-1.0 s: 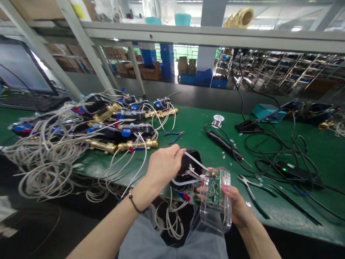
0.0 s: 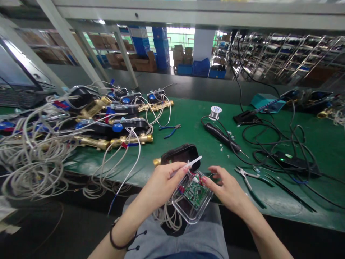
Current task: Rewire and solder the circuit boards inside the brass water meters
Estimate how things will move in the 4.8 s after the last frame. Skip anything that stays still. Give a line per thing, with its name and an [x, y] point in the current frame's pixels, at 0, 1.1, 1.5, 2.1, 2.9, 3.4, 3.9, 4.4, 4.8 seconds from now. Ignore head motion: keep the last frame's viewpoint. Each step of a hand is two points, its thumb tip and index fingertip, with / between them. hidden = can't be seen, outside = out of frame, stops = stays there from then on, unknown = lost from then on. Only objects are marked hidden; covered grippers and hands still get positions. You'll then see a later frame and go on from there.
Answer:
brass water meter with black housing: [179, 158] [180, 162] [180, 161] [181, 161] [180, 163] [180, 165] [178, 163] [166, 172] [160, 169]
clear cover with green circuit board: [193, 196] [192, 196] [192, 196] [192, 196] [192, 196] [194, 196] [196, 197] [175, 168] [193, 160]
white rubber gasket: [191, 163] [181, 164] stops
left hand: [188, 168]/[193, 171] [165, 163]/[160, 155] [165, 161]/[165, 151] [170, 152]/[171, 151] [177, 179]/[167, 169] [186, 219]/[193, 213] [178, 217]/[182, 212] [165, 163]/[165, 165] [158, 165]/[159, 155]
right hand: [203, 179]/[206, 168] [197, 155]/[200, 160] [193, 146]/[190, 144] [194, 145]/[194, 145] [197, 164]/[193, 158] [197, 169]/[194, 159] [193, 170]/[192, 158] [195, 188]/[198, 156] [189, 175]/[198, 139]

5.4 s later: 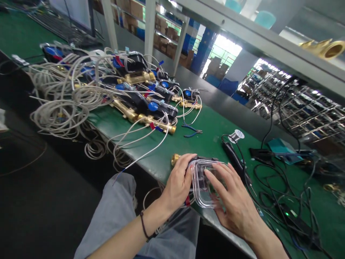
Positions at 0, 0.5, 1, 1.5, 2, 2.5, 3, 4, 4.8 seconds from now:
brass water meter with black housing: [198, 169] [201, 170] [200, 169] [201, 168] [207, 170] [213, 168] [213, 169] [209, 164] [209, 161]
clear cover with green circuit board: [209, 184] [213, 197] [214, 199] [214, 194] [221, 147] [229, 149] [226, 149] [218, 150] [216, 151]
white rubber gasket: hidden hidden hidden hidden [203, 175] [203, 168] [203, 170] [204, 157] hidden
left hand: [192, 166]/[197, 156] [193, 176]/[199, 164] [192, 176]/[199, 164] [192, 176]/[199, 165] [196, 148]/[197, 151] [205, 176]/[212, 135] [196, 180]/[218, 139] [194, 167]/[210, 141] [196, 165]/[205, 151]
right hand: [219, 197]/[206, 174] [225, 210]/[212, 193] [225, 211]/[215, 193] [224, 207]/[214, 189] [223, 160]/[228, 142] [218, 162]/[229, 147] [218, 158]/[230, 148] [217, 173]/[228, 151] [218, 171]/[224, 155]

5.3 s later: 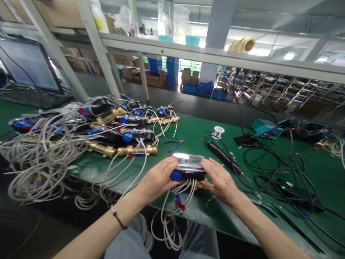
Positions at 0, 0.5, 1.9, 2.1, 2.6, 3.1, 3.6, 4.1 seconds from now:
brass water meter with black housing: [188, 171] [184, 174] [175, 193] [176, 194] [177, 192] [177, 190] [185, 189] [185, 189]
clear cover with green circuit board: [188, 160] [187, 163] [181, 212] [182, 208] [182, 204] [190, 190] [197, 178] [197, 178]
left hand: [176, 180]/[179, 165] [196, 170]/[192, 177] [160, 189]/[167, 196] [160, 186]/[166, 192] [166, 182]/[170, 188] [164, 181]/[169, 186] [184, 215]/[191, 225] [158, 177]/[162, 173]
right hand: [204, 179]/[200, 164] [189, 189]/[195, 174] [179, 173]/[179, 186] [178, 171]/[179, 183] [172, 170]/[177, 182] [171, 169]/[177, 181] [196, 172]/[198, 167] [198, 210]/[209, 186]

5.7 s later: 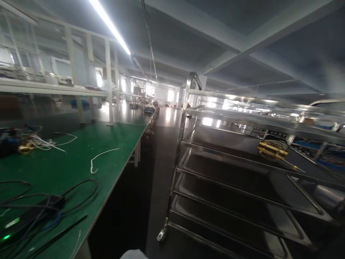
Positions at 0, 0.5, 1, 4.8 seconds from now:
brass water meter with black housing: hidden hidden outside [206, 137]

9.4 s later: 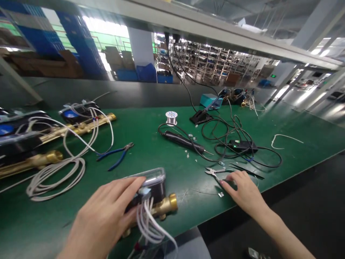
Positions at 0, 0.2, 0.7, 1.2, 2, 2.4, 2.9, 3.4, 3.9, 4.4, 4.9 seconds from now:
brass water meter with black housing: [144, 196] [147, 191] [137, 205] [147, 201] [142, 199] [141, 201] [141, 201] [138, 200] [138, 199] [143, 197] [143, 197]
green-handled cutting pliers: [218, 175] [219, 170] [199, 183] [204, 179] [166, 184] [165, 184] [168, 184] [153, 185] [149, 187] [194, 181] [200, 177]
left hand: [138, 209]/[139, 185] [146, 194]/[145, 175] [198, 232]/[192, 204] [165, 189]/[164, 172] [147, 182]/[153, 177] [148, 182]/[151, 176] [129, 167]/[132, 164] [124, 190]/[123, 186] [122, 191]/[123, 187] [147, 151]/[144, 155] [157, 131]/[150, 129]
right hand: [222, 182]/[228, 182] [219, 179]/[226, 182] [212, 179]/[206, 191] [198, 183]/[193, 182] [173, 194]/[167, 170] [172, 195]/[167, 173] [171, 193]/[168, 172] [157, 195]/[156, 177] [153, 194]/[153, 185] [195, 190]/[194, 177] [202, 183]/[201, 171]

